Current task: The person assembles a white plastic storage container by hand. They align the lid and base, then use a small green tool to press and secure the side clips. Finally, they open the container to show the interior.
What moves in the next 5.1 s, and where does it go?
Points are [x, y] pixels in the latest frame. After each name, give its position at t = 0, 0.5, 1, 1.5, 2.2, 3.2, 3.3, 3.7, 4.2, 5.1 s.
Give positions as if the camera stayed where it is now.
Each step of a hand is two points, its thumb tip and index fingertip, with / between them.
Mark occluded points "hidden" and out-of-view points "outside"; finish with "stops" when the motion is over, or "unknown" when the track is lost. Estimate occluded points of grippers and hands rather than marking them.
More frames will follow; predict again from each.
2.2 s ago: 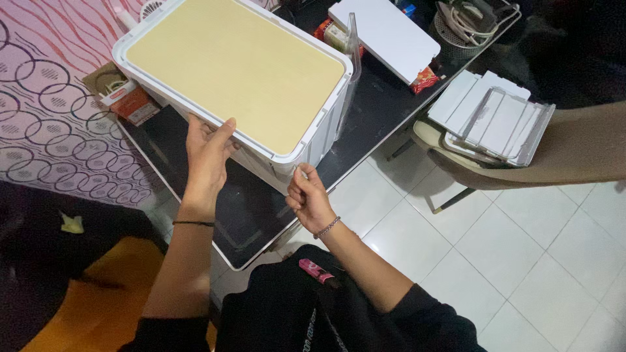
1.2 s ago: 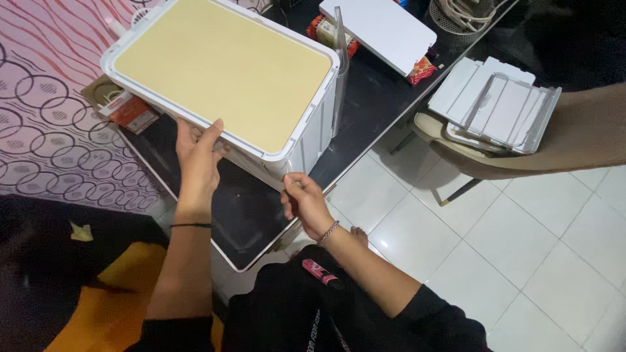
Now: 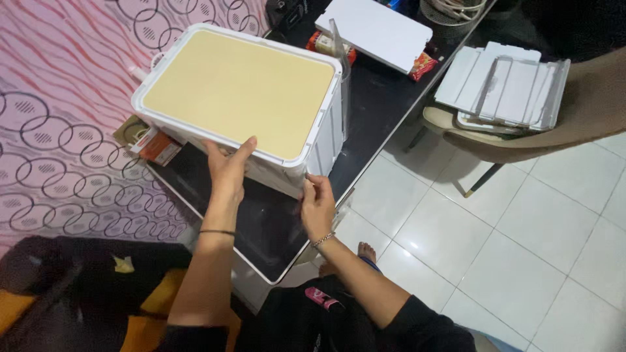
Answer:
small green tool with metal tip: [309, 179] [304, 177] [310, 172] [308, 166] [314, 159] [306, 163] [308, 161] [308, 160] [305, 160] [319, 158]
left hand: [253, 142]/[216, 129] [252, 141]/[213, 126] [256, 137]/[207, 124] [254, 136]/[207, 128] [252, 138]/[210, 127] [246, 143]/[196, 130] [245, 143]/[196, 128] [246, 141]/[203, 126] [243, 142]/[200, 127] [242, 141]/[195, 126]
right hand: [305, 181]/[305, 176] [306, 181]/[302, 177] [309, 177]/[310, 171] [307, 171]/[306, 170] [313, 158]/[312, 153] [306, 166]/[303, 163] [306, 158]/[308, 155] [306, 160]/[305, 162] [304, 158]/[310, 163] [309, 157]/[319, 164]

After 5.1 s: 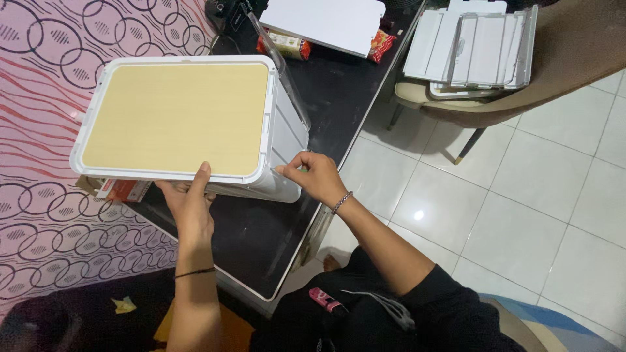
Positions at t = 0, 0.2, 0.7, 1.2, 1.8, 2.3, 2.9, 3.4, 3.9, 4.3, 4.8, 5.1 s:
small green tool with metal tip: [291, 169] [292, 170] [280, 179] [279, 169] [287, 166] [288, 165] [281, 166] [283, 174] [282, 173] [278, 176] [281, 174] [284, 181]
right hand: [279, 171]/[292, 175] [280, 171]/[293, 176] [275, 178]/[275, 184] [276, 168]/[280, 172] [274, 166]/[288, 171] [277, 168]/[290, 173] [278, 166]/[279, 167] [281, 171]/[279, 174] [278, 175]/[280, 171] [273, 179]/[276, 177] [276, 182]/[276, 170] [276, 189]/[276, 177]

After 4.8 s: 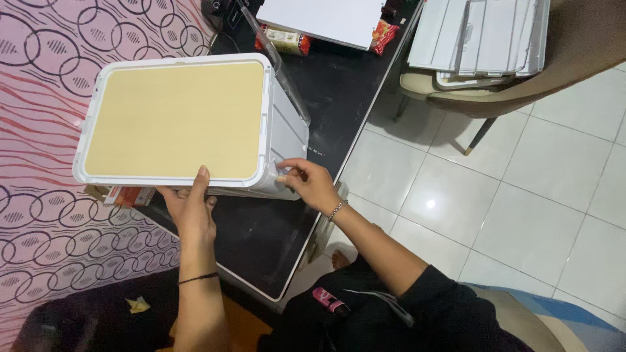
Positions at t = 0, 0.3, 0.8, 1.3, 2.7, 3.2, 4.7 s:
white storage container with yellow lid: [189, 127] [190, 128] [187, 129] [188, 129] [187, 130] [177, 130] [175, 130]
small green tool with metal tip: [284, 171] [287, 178] [278, 169] [279, 173] [276, 174] [283, 184] [263, 177]
left hand: [204, 172]/[153, 169] [204, 171]/[159, 167] [206, 173]/[158, 169] [204, 175]/[154, 174] [204, 176]/[160, 171] [200, 177]/[166, 166] [198, 179]/[153, 169]
right hand: [279, 179]/[279, 166] [278, 186]/[278, 174] [285, 170]/[282, 166] [277, 177]/[277, 175] [275, 176]/[276, 178] [276, 185]/[278, 185] [267, 174]/[268, 178]

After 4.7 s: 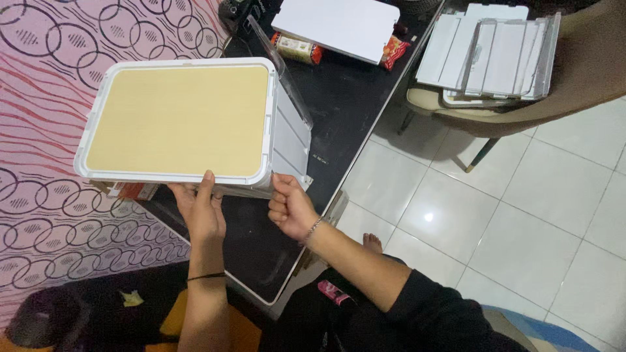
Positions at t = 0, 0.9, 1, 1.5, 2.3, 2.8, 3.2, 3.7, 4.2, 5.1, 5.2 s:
small green tool with metal tip: [273, 178] [282, 154] [290, 153] [282, 182] [285, 175] [282, 175] [289, 173] [286, 184] stops
left hand: [210, 177]/[167, 164] [213, 177]/[172, 164] [215, 178]/[174, 167] [213, 178]/[174, 168] [215, 177]/[169, 165] [215, 178]/[173, 160] [214, 176]/[175, 164] [214, 176]/[176, 159] stops
right hand: [277, 176]/[277, 180] [279, 151]/[282, 159] [293, 154]/[288, 151] [282, 188]/[284, 186] [284, 176]/[285, 175] [282, 176]/[283, 177] [286, 175]/[282, 172] [288, 192]/[280, 184] [286, 193]/[285, 182] [293, 188]/[284, 180] [294, 189]/[286, 180]

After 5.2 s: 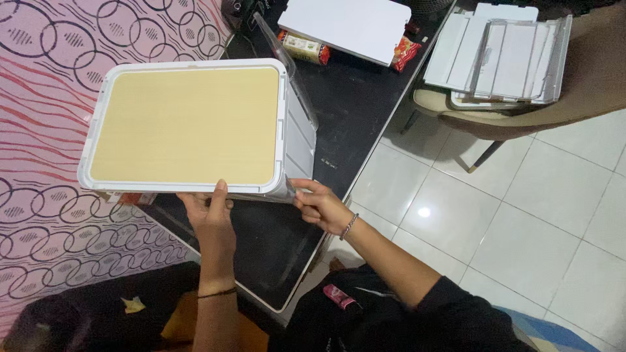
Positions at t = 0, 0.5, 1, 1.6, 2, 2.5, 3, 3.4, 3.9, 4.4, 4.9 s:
small green tool with metal tip: [294, 188] [297, 174] [292, 179] [287, 181] [287, 175] [285, 179] [289, 175] [281, 162] [292, 173] [297, 165] [302, 107]
left hand: [223, 182]/[185, 165] [223, 184]/[188, 167] [222, 181]/[180, 169] [217, 176]/[185, 167] [217, 178]/[180, 166] [216, 179]/[179, 167] [216, 181]/[177, 171] [214, 181]/[180, 170] [215, 178]/[181, 174] [216, 177]/[187, 174] [204, 170]/[189, 172]
right hand: [299, 193]/[290, 183] [300, 177]/[298, 171] [295, 184]/[294, 178] [288, 188]/[286, 182] [289, 179]/[286, 176] [288, 183]/[284, 181] [295, 177]/[292, 174] [292, 178]/[287, 174] [292, 177]/[288, 170] [297, 171]/[291, 168] [306, 111]/[301, 108]

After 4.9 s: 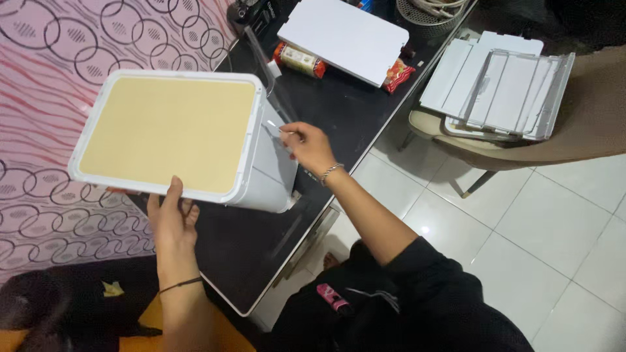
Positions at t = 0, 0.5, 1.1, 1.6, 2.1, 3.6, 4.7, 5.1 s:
small green tool with metal tip: [280, 129] [276, 123] [265, 124] [267, 114] [267, 122] [273, 123] [269, 124] [269, 127]
left hand: [176, 181]/[165, 179] [158, 174]/[154, 176] [161, 177]/[161, 177] [166, 179]/[166, 179] [166, 177]/[161, 177] [165, 182]/[169, 184] [178, 176]/[164, 174] [172, 180]/[169, 182]
right hand: [283, 134]/[280, 129] [275, 127]/[275, 124] [267, 129]/[267, 131] [274, 111]/[271, 118] [273, 125]/[266, 128] [267, 125]/[272, 127] [272, 125]/[272, 131] [267, 128]/[272, 131]

